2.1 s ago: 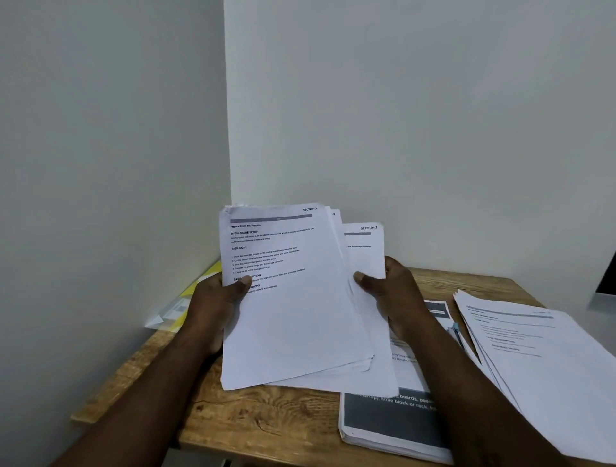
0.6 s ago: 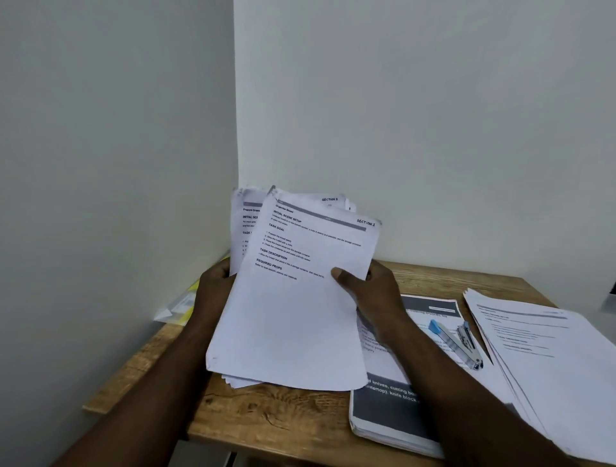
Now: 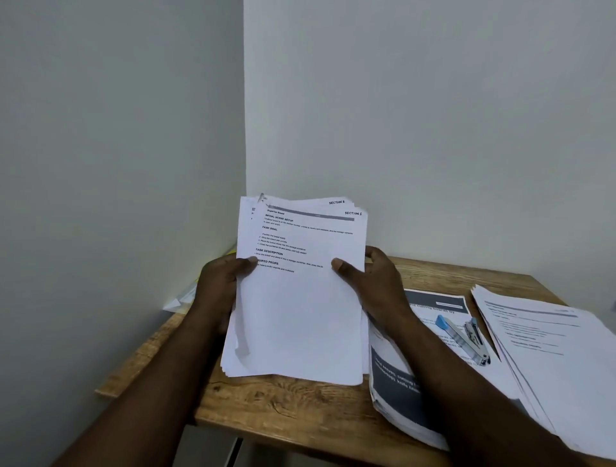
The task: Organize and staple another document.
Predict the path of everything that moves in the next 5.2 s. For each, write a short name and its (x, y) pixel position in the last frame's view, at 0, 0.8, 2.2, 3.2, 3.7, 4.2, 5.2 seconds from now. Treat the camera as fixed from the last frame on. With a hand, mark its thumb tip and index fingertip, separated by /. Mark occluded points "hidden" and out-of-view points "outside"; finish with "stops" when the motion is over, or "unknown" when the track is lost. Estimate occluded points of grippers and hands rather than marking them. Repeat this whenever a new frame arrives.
stack of printed white sheets: (300, 286) (282, 208) (304, 258) (298, 252) (309, 235) (316, 259) (350, 275)
left hand: (255, 264)/(263, 263) (234, 217)/(234, 213) (285, 317)/(269, 341) (297, 242)/(287, 243) (269, 263)/(276, 292) (294, 308)/(307, 311) (316, 293)/(325, 292)
right hand: (334, 260)/(351, 250) (313, 212)/(318, 198) (310, 330)/(309, 310) (319, 274)/(318, 259) (330, 296)/(316, 266) (300, 305)/(297, 293) (387, 290)/(371, 294)

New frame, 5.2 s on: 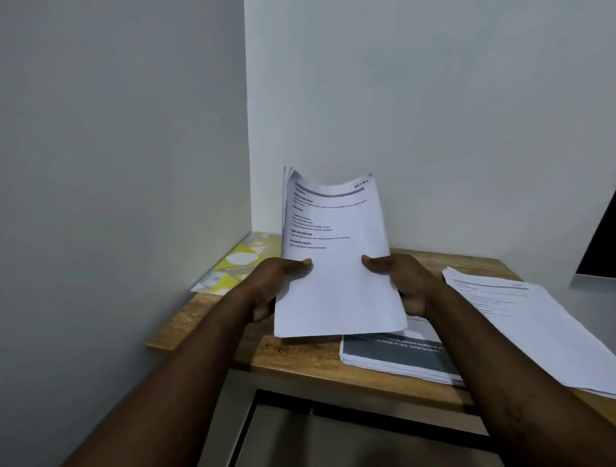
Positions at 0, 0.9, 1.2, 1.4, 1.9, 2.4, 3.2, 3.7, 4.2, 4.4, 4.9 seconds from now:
stack of printed white sheets: (336, 255) (344, 289) (341, 294) (341, 295) (347, 304) (346, 304) (341, 306) (339, 312) stops
left hand: (309, 268)/(317, 269) (314, 256)/(320, 261) (310, 240)/(313, 248) (313, 246)/(316, 242) (295, 236)/(304, 237) (295, 237)/(292, 248) (306, 241)/(305, 247) (312, 257)/(313, 255) stops
right hand: (365, 266)/(354, 270) (372, 268)/(363, 264) (368, 273)/(360, 269) (361, 262)/(352, 262) (358, 271)/(352, 264) (358, 271)/(353, 266) (377, 249)/(367, 257) (385, 249)/(378, 248) (384, 243)/(383, 250) (382, 243)/(381, 250) (382, 240)/(375, 246)

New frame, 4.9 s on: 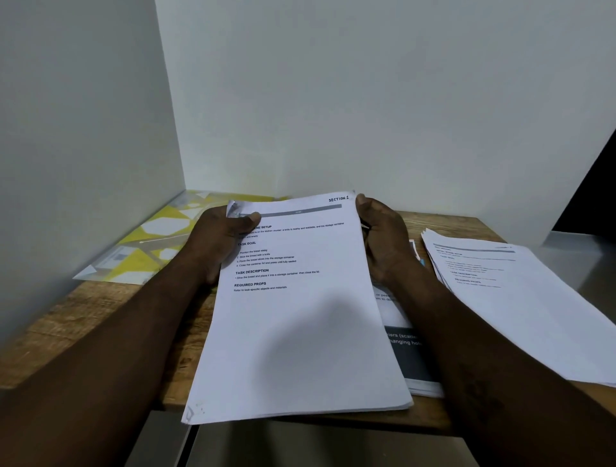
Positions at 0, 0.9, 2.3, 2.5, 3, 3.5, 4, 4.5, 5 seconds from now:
stack of printed white sheets: (295, 293) (295, 296) (295, 297) (294, 298) (294, 300) (295, 303) (293, 314) (288, 315) (287, 316)
left hand: (257, 221)/(255, 223) (263, 216)/(255, 216) (268, 228)/(260, 223) (266, 230)/(262, 221) (267, 233)/(261, 224) (317, 217)/(314, 210) (327, 218)/(318, 222) (320, 223)/(313, 224) (319, 224)/(314, 224)
right hand: (353, 198)/(343, 205) (348, 205)/(347, 190) (352, 200)/(351, 200) (353, 204)/(350, 205) (352, 211)/(351, 216) (342, 211)/(342, 217) (333, 213)/(332, 218) (331, 222)/(327, 223) (330, 225)/(328, 225)

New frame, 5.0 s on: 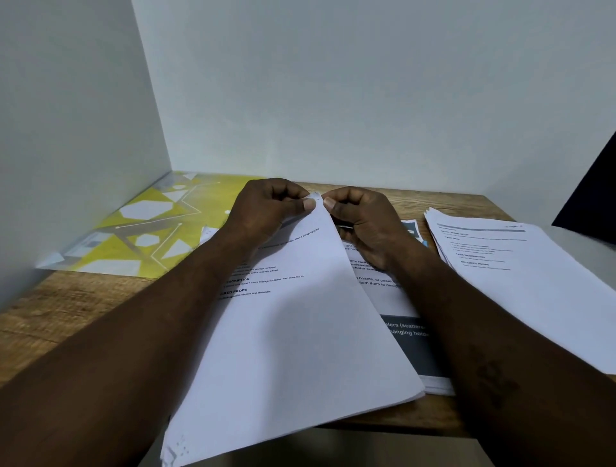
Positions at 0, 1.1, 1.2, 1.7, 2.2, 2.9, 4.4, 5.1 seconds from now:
left hand: (313, 204)/(307, 204) (314, 200)/(307, 206) (314, 200)/(306, 206) (316, 198)/(307, 206) (314, 198)/(306, 208) (319, 200)/(313, 209) (312, 204)/(311, 206) (320, 212)/(319, 213)
right hand: (325, 204)/(323, 205) (322, 208)/(323, 208) (322, 208)/(324, 208) (321, 208)/(324, 205) (324, 200)/(323, 207) (327, 197)/(326, 200) (325, 205)/(318, 202) (395, 192)/(410, 205)

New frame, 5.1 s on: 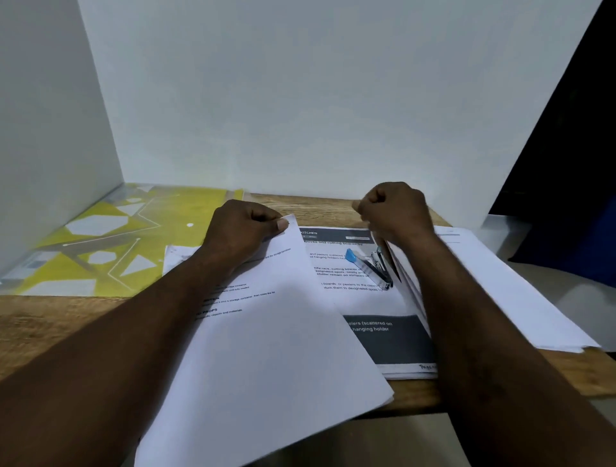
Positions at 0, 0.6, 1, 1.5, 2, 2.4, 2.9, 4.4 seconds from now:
small blue and silver stapler: (371, 267) (326, 251) (315, 223) (327, 221) (329, 221) (340, 211) (307, 222) (300, 221)
right hand: (352, 203)/(365, 214) (328, 269)/(328, 233) (312, 247)/(315, 222) (308, 242)/(324, 223) (326, 207)/(314, 219) (332, 208)/(315, 212) (295, 240)/(297, 223) (292, 242)/(289, 212)

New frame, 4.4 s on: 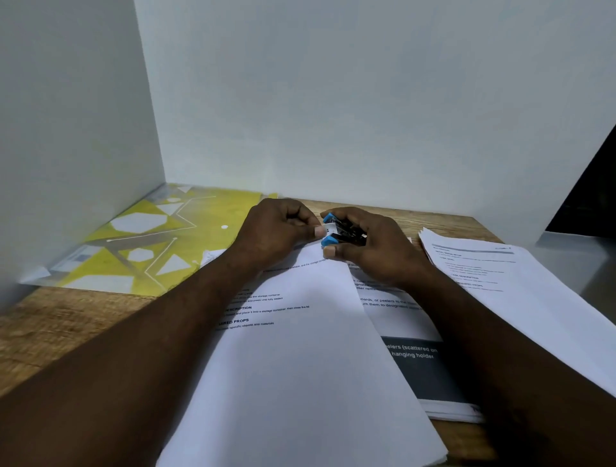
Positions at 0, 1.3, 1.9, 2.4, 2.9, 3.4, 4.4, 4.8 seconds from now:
left hand: (324, 231)/(315, 231) (323, 226)/(315, 235) (341, 244)/(335, 212) (334, 235)/(334, 228) (334, 230)/(339, 227) (325, 233)/(323, 238) (327, 228)/(333, 231) (319, 216)/(319, 227)
right hand: (328, 251)/(326, 219) (328, 246)/(328, 230) (332, 240)/(325, 224) (325, 239)/(327, 226) (326, 237)/(327, 225) (331, 241)/(335, 228) (330, 222)/(325, 213) (320, 252)/(318, 237)

